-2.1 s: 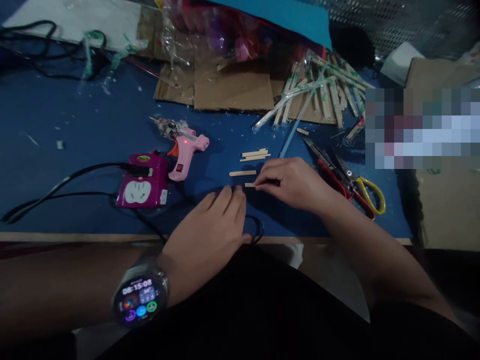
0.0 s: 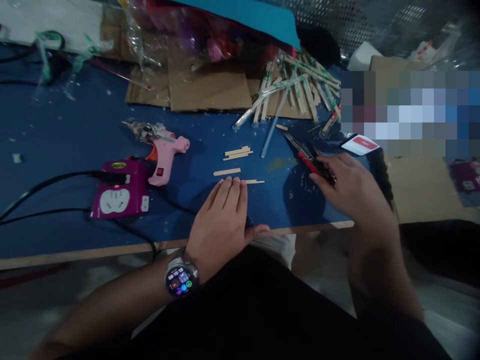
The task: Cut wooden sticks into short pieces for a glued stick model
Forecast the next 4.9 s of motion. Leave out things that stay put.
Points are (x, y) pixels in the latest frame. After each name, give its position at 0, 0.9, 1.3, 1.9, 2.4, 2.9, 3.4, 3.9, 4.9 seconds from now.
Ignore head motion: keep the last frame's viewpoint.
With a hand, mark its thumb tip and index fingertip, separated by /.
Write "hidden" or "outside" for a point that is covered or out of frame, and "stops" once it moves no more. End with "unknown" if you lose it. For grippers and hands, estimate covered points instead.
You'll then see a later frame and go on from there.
red and black utility knife: (309, 161) (282, 211) (277, 217) (277, 220) (274, 218) (267, 214) stops
left hand: (272, 225)/(245, 181) (268, 220)/(248, 181) (269, 222)/(251, 181) (264, 217)/(252, 180) (250, 209)/(252, 180) stops
right hand: (314, 172)/(314, 159) (280, 213)/(267, 183) (275, 214)/(263, 181) (273, 211)/(252, 180) (268, 221)/(259, 184) stops

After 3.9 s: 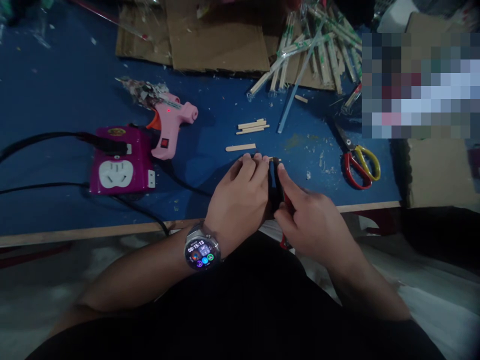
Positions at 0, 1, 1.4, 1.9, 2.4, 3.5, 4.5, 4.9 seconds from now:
red and black utility knife: (283, 198) (282, 197) (282, 195) (313, 170) (307, 151) (297, 150) (309, 161) (310, 176)
longer thin wooden stick: (266, 159) (266, 159) (266, 158) (269, 158) (268, 166) (256, 168) (267, 168) (270, 167)
shorter thin wooden stick: hidden hidden hidden hidden (263, 160) (254, 165) (263, 165) hidden
left hand: (264, 188)/(267, 157) (266, 190)/(269, 159) (267, 189)/(269, 157) (266, 189)/(268, 156) (247, 173)/(256, 144) (242, 164)/(246, 167) (279, 211)/(263, 164) (280, 211)/(268, 164)
right hand: (282, 201)/(276, 164) (283, 199)/(276, 162) (283, 194)/(274, 160) (317, 174)/(311, 134) (300, 164)/(285, 143) (273, 163)/(260, 169) (315, 164)/(306, 148) (306, 188)/(311, 169)

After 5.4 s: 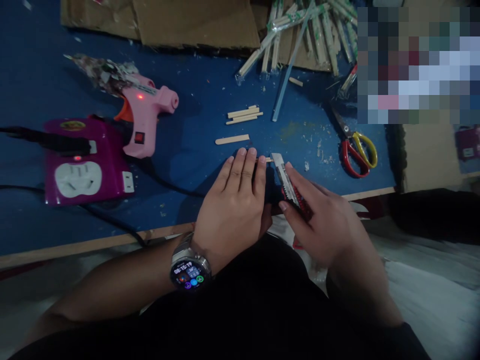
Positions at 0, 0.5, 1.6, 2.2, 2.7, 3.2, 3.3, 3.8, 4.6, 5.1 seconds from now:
red and black utility knife: (292, 193) (287, 194) (282, 198) (283, 196) (276, 188) (274, 187) (274, 189) (275, 193) (275, 182) (276, 183)
left hand: (270, 201)/(265, 157) (270, 202)/(265, 158) (270, 200)/(264, 156) (270, 190)/(251, 138) (265, 195)/(268, 158) (263, 194)/(267, 157) (263, 193)/(267, 158) (262, 194)/(268, 157) (267, 195)/(267, 155) (268, 196)/(267, 153)
right hand: (285, 202)/(284, 162) (281, 204)/(278, 163) (276, 206)/(274, 166) (279, 206)/(277, 164) (276, 200)/(271, 160) (273, 198)/(272, 159) (275, 201)/(272, 161) (275, 202)/(271, 165) (274, 194)/(269, 153) (276, 195)/(271, 153)

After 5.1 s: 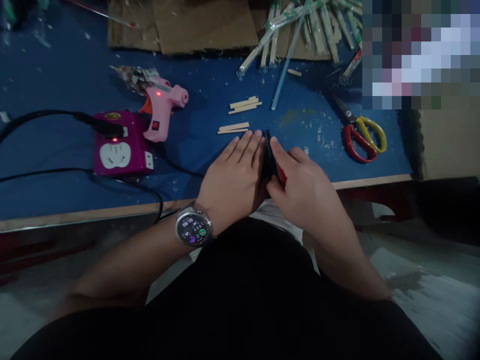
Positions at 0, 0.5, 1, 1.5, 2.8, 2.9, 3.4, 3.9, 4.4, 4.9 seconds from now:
red and black utility knife: (275, 167) (274, 165) (274, 164) (275, 157) (275, 156) (277, 161) (301, 153) (290, 142) stops
longer thin wooden stick: hidden hidden hidden hidden hidden (261, 132) (262, 133) (270, 130) (316, 99) (310, 89)
left hand: (267, 178)/(265, 139) (268, 176)/(264, 136) (269, 176)/(264, 135) (268, 174)/(261, 134) (268, 172)/(261, 131) (268, 173)/(261, 131) (253, 142)/(253, 137) (262, 130)/(258, 135) (309, 99)/(293, 115) (293, 91)/(287, 115)
right hand: (274, 176)/(270, 139) (272, 170)/(269, 135) (272, 171)/(269, 136) (274, 167)/(268, 132) (272, 164)/(267, 129) (274, 170)/(269, 136) (316, 158)/(315, 128) (351, 126)/(341, 114) (361, 59)/(339, 136) (334, 63)/(324, 120)

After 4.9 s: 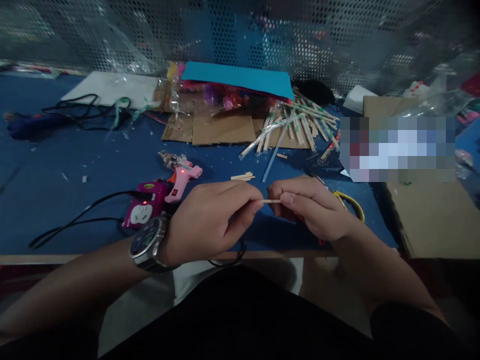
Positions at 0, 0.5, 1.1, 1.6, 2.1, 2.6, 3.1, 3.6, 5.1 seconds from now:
red and black utility knife: (287, 197) (287, 197) (287, 197) (287, 197) (287, 197) (287, 197) (287, 197) (287, 197) (286, 227)
longer thin wooden stick: (269, 202) (256, 202) (254, 205) (256, 206) (259, 208) (258, 207) (258, 204) (247, 183) (257, 206)
left hand: (258, 203)/(258, 210) (248, 205)/(254, 209) (249, 207)/(253, 212) (252, 206)/(250, 216) (256, 208)/(250, 220) (256, 206)/(249, 220) (257, 203)/(253, 215) (244, 185)/(246, 202) (252, 209)/(255, 211)
right hand: (274, 200)/(280, 220) (262, 202)/(271, 218) (258, 204)/(264, 218) (256, 209)/(263, 220) (258, 213)/(266, 225) (258, 209)/(267, 224) (259, 205)/(266, 220) (337, 201)/(337, 194) (286, 234)/(280, 208)

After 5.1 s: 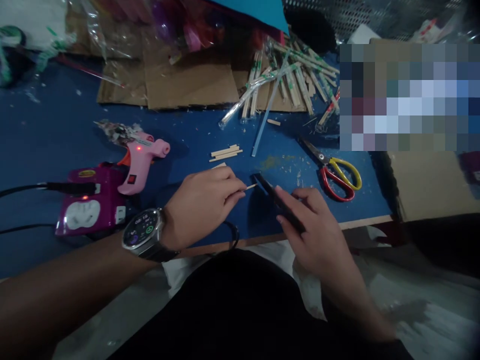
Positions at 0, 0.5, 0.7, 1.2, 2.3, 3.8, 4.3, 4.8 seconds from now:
red and black utility knife: (280, 205) (268, 214) (264, 220) (262, 221) (260, 219) (256, 216) (255, 221) (254, 220)
left hand: (242, 191)/(245, 193) (242, 191)/(246, 193) (241, 192)/(245, 194) (241, 191)/(243, 195) (241, 190)/(243, 194) (241, 190)/(243, 193) (242, 196)/(241, 196) (243, 223)/(249, 189)
right hand: (284, 216)/(276, 187) (271, 229)/(265, 197) (266, 234)/(257, 199) (267, 234)/(257, 197) (271, 231)/(258, 194) (270, 228)/(259, 194) (266, 231)/(254, 194) (264, 226)/(252, 192)

